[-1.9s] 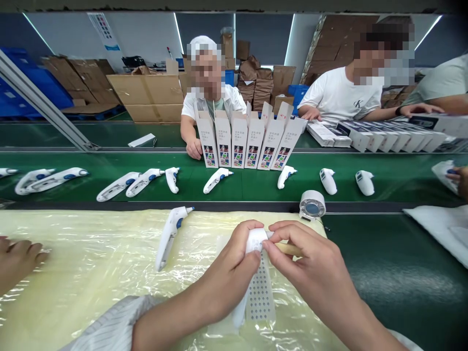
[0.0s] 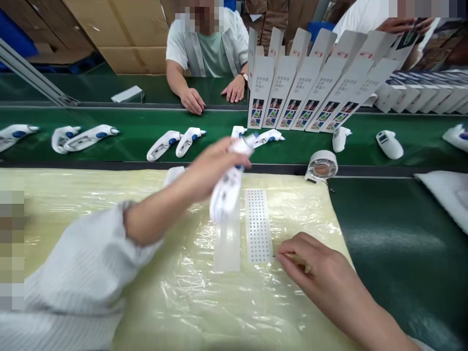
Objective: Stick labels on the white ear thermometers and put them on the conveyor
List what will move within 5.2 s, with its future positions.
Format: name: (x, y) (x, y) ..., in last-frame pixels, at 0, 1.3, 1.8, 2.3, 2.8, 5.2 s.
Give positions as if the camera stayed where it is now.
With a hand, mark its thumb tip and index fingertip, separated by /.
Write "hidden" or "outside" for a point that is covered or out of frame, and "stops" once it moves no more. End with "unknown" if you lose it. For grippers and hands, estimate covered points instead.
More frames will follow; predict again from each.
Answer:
white ear thermometer: hidden (248, 246) (251, 247) (253, 246) (255, 246) (340, 139)
wooden tweezers: (291, 258) (299, 234) (288, 227) (288, 227) (289, 228) (288, 256)
right hand: (285, 253)/(280, 261) (280, 229)/(280, 234) (269, 219)/(268, 224) (270, 219)/(268, 225) (270, 220)/(268, 225) (282, 249)/(276, 256)

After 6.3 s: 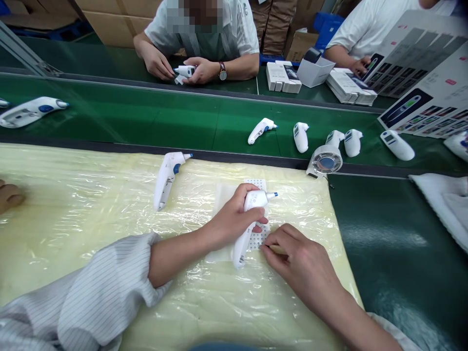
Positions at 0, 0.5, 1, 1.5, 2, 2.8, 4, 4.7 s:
white ear thermometer: (247, 224) (251, 226) (255, 225) (256, 224) (246, 221) (362, 120) stops
white ear thermometer: (167, 177) (167, 177) (167, 177) (167, 177) (167, 177) (167, 177) (238, 237) (239, 238)
wooden tweezers: (276, 251) (292, 213) (290, 212) (292, 212) (297, 210) (311, 212) (275, 256) (276, 255)
left hand: (266, 209)/(261, 193) (266, 210)/(263, 192) (263, 205)/(264, 195) (262, 203)/(263, 195) (257, 203)/(262, 198) (222, 131)/(214, 117) (267, 221)/(266, 213) (265, 220)/(264, 207)
right hand: (270, 244)/(268, 251) (274, 203)/(272, 206) (272, 204)/(269, 208) (272, 204)/(271, 208) (287, 206)/(283, 210) (286, 213)/(286, 212) (269, 244)/(264, 250) (264, 247)/(266, 256)

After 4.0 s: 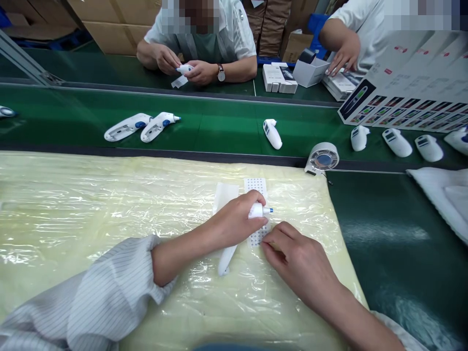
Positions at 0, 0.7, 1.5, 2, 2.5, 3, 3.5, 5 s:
white ear thermometer: (240, 234) (239, 235) (247, 239) (249, 238) (222, 213) (177, 122) (231, 120) (231, 120)
wooden tweezers: (276, 253) (278, 251) (290, 223) (291, 223) (325, 220) (301, 212) (291, 230) (281, 225)
left hand: (267, 218)/(267, 211) (266, 217)/(264, 205) (259, 224)/(263, 205) (260, 215)/(266, 207) (238, 180)/(243, 181) (190, 100)/(186, 101) (253, 220)/(264, 210) (256, 236)/(265, 233)
right hand: (270, 241)/(265, 248) (266, 244)/(268, 252) (273, 216)/(271, 221) (271, 216)/(271, 220) (295, 215)/(292, 216) (278, 208)/(278, 214) (281, 228)/(278, 234) (270, 225)/(277, 234)

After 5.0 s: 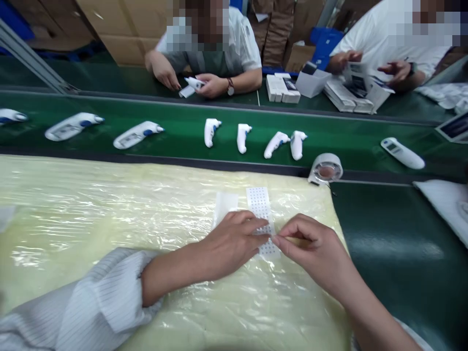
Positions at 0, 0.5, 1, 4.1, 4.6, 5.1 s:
wooden tweezers: (291, 241) (286, 229) (282, 219) hidden (283, 209) (267, 193)
left hand: (265, 250)/(274, 247) (236, 207)/(241, 209) (212, 180)/(218, 183) unknown

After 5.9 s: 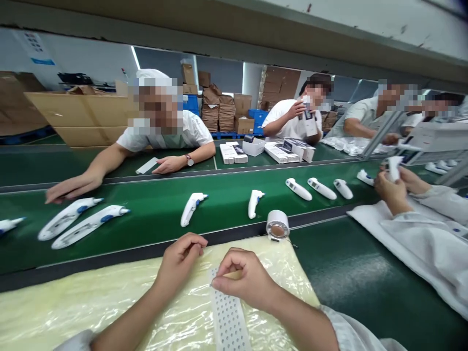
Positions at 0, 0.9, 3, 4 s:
small white desk fan: (277, 225) (278, 228) (284, 236) (284, 236)
left hand: (204, 243)/(210, 246) (266, 236)/(297, 215) (143, 230)/(155, 225) (177, 243)/(185, 244)

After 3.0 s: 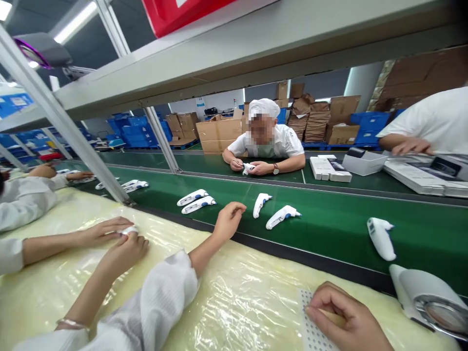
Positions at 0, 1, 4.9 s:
left hand: (243, 214)/(250, 214) (265, 236)/(269, 239) (265, 241)/(272, 244)

